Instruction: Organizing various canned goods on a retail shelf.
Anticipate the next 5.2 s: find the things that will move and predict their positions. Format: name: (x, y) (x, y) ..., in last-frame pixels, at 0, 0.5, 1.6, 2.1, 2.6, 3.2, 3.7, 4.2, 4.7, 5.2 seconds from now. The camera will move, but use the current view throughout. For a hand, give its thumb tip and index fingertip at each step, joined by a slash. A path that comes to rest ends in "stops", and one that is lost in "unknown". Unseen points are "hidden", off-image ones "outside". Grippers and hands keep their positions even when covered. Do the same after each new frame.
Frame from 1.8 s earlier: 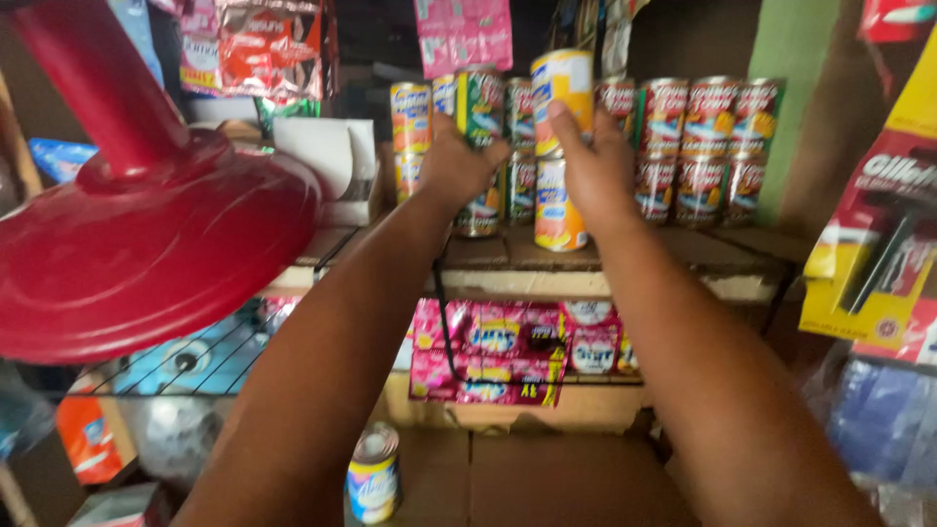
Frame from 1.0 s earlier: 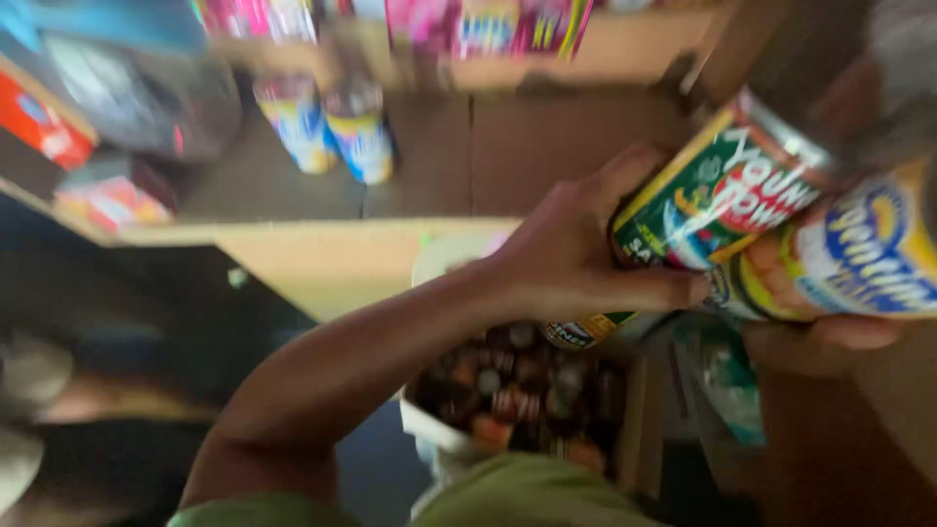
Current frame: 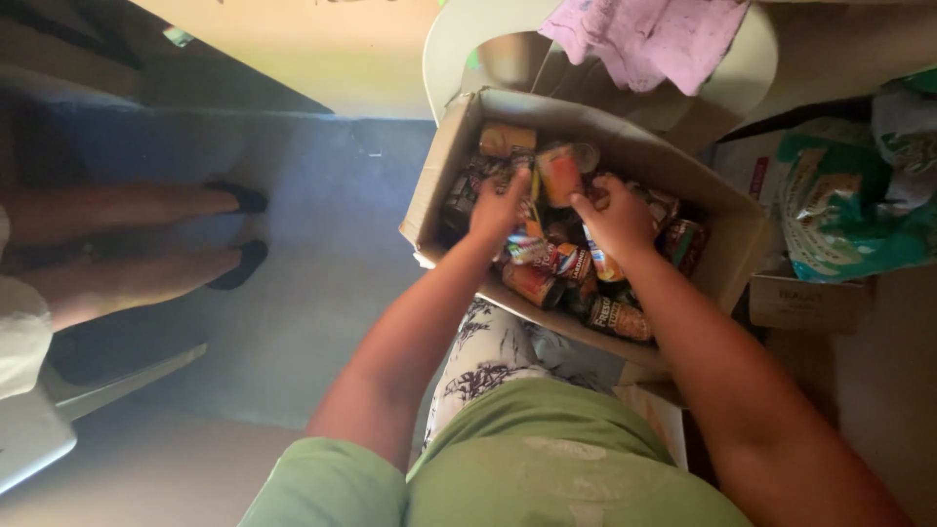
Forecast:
stacked pair of yellow Argentina cans: (586, 212) (559, 170) hidden hidden hidden hidden hidden hidden hidden hidden
left hand: (526, 174)/(501, 177) (562, 212)/(566, 178) unknown
right hand: (572, 197)/(594, 183) (570, 216)/(577, 202) unknown

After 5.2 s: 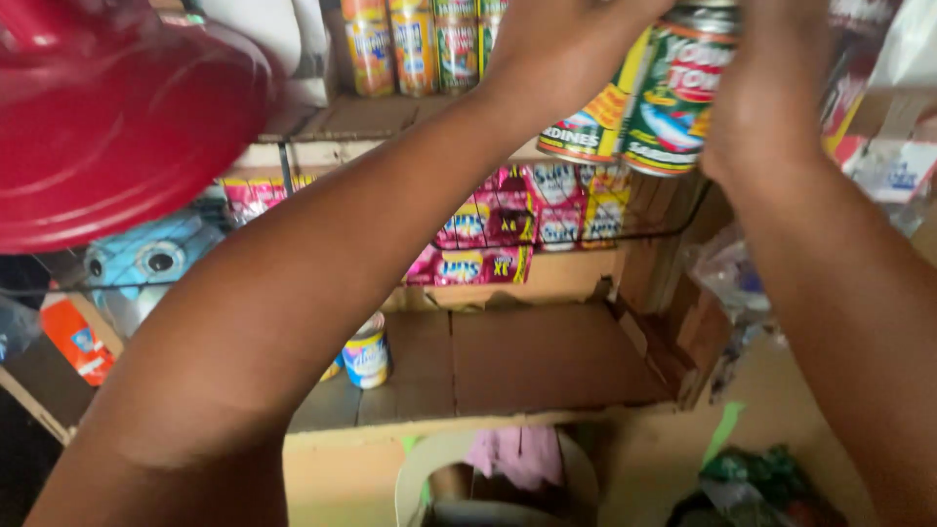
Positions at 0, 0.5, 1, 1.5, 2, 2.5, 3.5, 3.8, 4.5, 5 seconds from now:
stacked pair of green Young's Town sardine cans: (685, 51) (708, 401) outside outside hidden hidden hidden hidden hidden hidden
stacked pair of green Young's Town sardine cans: (600, 59) (613, 369) outside outside outside hidden hidden hidden hidden hidden
stacked pair of red Young's Town sardine cans: (567, 4) (567, 4) (567, 4) (567, 4) (567, 4) (567, 4) (567, 4) outside outside outside
left hand: outside (633, 416)/(599, 319) outside/(496, 520) outside outside/(522, 514) (560, 515)/(553, 476) outside outside outside outside
right hand: outside (702, 453)/(723, 409) outside/(568, 520) outside outside (555, 492)/(553, 486) outside outside outside (577, 36)/outside

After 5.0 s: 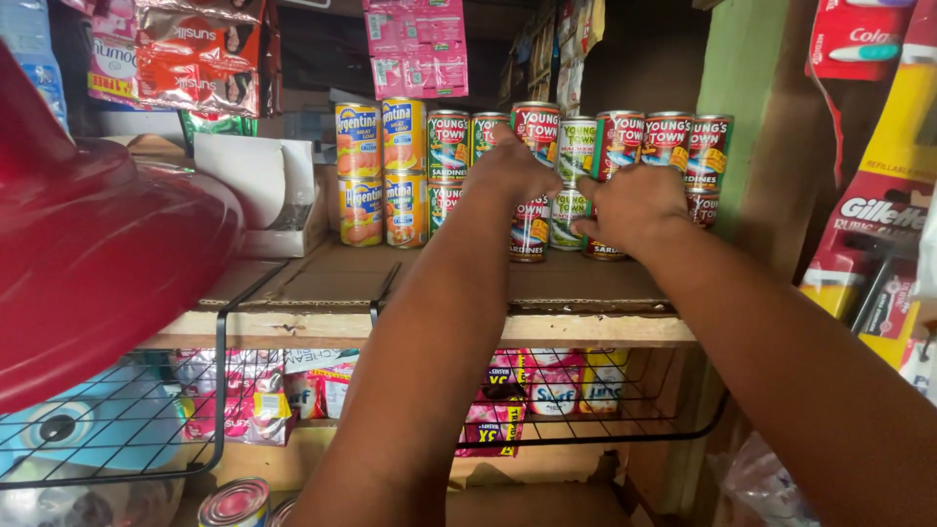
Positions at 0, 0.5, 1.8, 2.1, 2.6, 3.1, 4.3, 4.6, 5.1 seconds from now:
stacked pair of red Young's Town sardine cans: (533, 181) (531, 184) (551, 181) (561, 174) (642, 317) outside outside outside outside
stacked pair of red Young's Town sardine cans: (615, 184) (596, 183) (598, 176) (614, 172) (756, 337) outside outside outside outside
left hand: (553, 195)/(493, 138) (550, 195)/(500, 147) (571, 194)/(517, 139) (582, 189)/(537, 133) (680, 328)/(663, 256) outside outside outside outside
right hand: (576, 234)/(589, 192) (577, 227)/(571, 178) (579, 219)/(584, 151) (600, 222)/(610, 140) (737, 404)/(768, 303) outside outside outside outside

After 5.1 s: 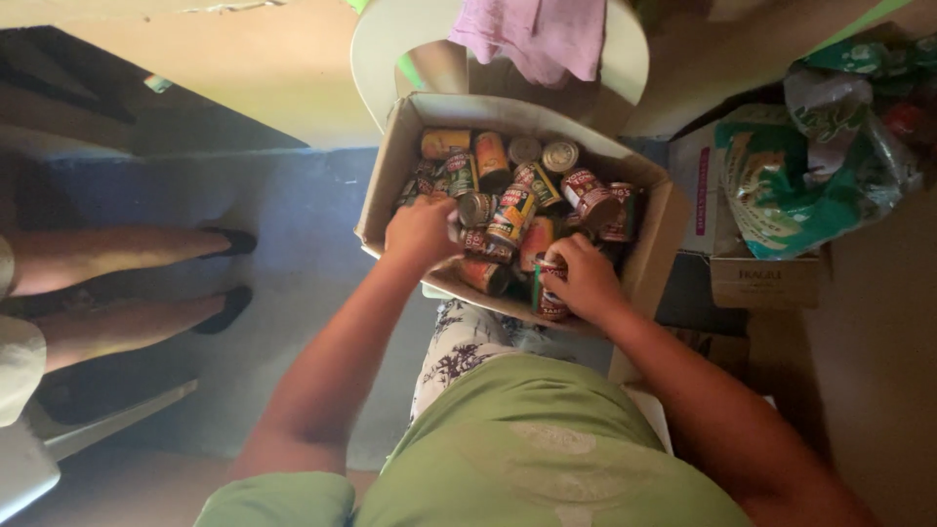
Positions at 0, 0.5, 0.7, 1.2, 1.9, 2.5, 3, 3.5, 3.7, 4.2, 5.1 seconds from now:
left hand: (465, 259)/(460, 220) (429, 229)/(434, 219) (429, 220)/(436, 209) (513, 116)/(526, 102) unknown
right hand: (542, 279)/(549, 260) (483, 251)/(493, 247) (485, 245)/(485, 238) (526, 125)/(525, 112) unknown

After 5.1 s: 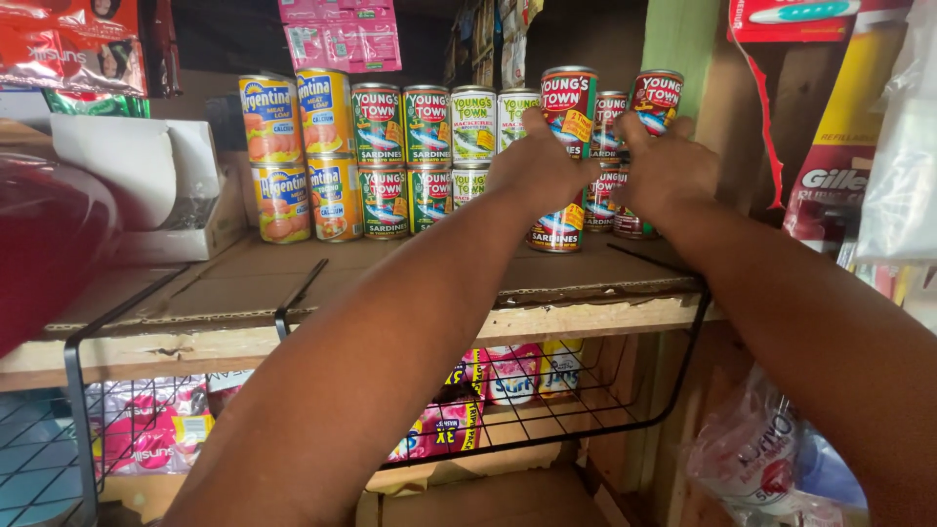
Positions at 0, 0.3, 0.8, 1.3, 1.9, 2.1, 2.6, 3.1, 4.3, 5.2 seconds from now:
stacked pair of red Young's Town sardine cans: (562, 158) (560, 158) (574, 159) outside outside outside outside outside hidden hidden
stacked pair of red Young's Town sardine cans: (646, 154) (650, 149) (682, 129) (838, 477) outside outside outside outside hidden hidden
red Young's Town sardine can: (644, 103) (644, 103) (644, 103) (644, 103) (644, 103) (644, 103) (644, 103) (644, 103) (644, 103) (597, 123)
left hand: (600, 169)/(529, 118) (598, 168)/(529, 118) (588, 169)/(531, 121) (641, 310)/(630, 276) outside outside outside outside outside/(652, 506) (569, 158)/(590, 97)
right hand: (612, 202)/(629, 130) (614, 205)/(638, 118) (625, 205)/(665, 105) (698, 398)/(736, 292) outside outside outside outside (628, 503)/(615, 469) (607, 168)/(656, 110)

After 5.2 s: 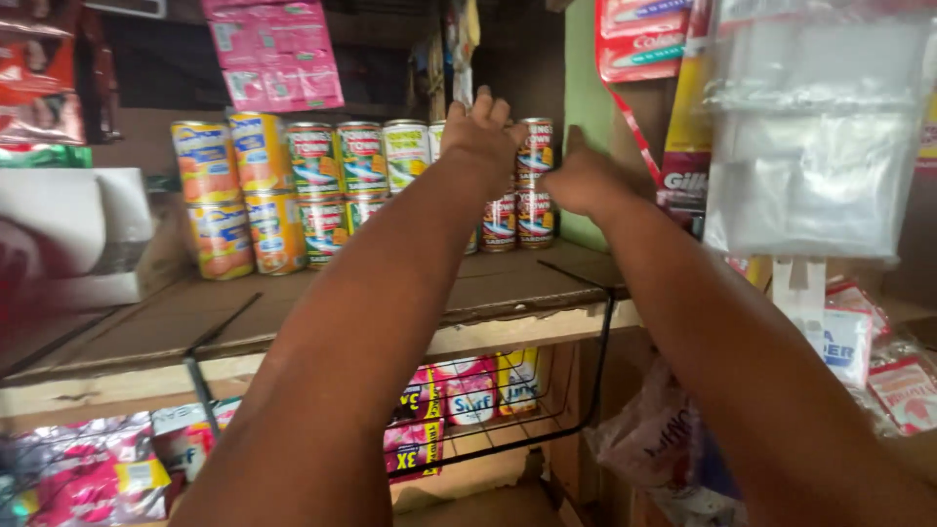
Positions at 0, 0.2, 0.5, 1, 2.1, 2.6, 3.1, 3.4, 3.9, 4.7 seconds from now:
red Young's Town sardine can: (511, 166) (515, 161) (519, 155) (558, 143) (576, 144) (576, 136) (562, 168) (559, 212) (560, 230) (561, 236)
red Young's Town sardine can: (499, 221) (499, 221) (499, 221) (499, 221) (515, 237) (536, 226) (553, 219) (580, 221) (600, 212) (605, 208)
left hand: (504, 183)/(521, 127) (508, 185)/(536, 135) (508, 152)/(527, 117) (548, 123)/(554, 107) (525, 190)/(527, 185) (528, 192)/(530, 170) (534, 168)/(544, 165) (544, 190)/(562, 184) (543, 189)/(526, 163) (563, 191)/(518, 181)
right hand: (542, 191)/(583, 137) (544, 200)/(579, 126) (547, 214)/(583, 128) (526, 185)/(580, 120) (560, 142)/(564, 143) (563, 142)/(566, 135) (561, 164)/(542, 171) (555, 206)/(541, 193) (544, 256)/(551, 218) (541, 262)/(549, 210)

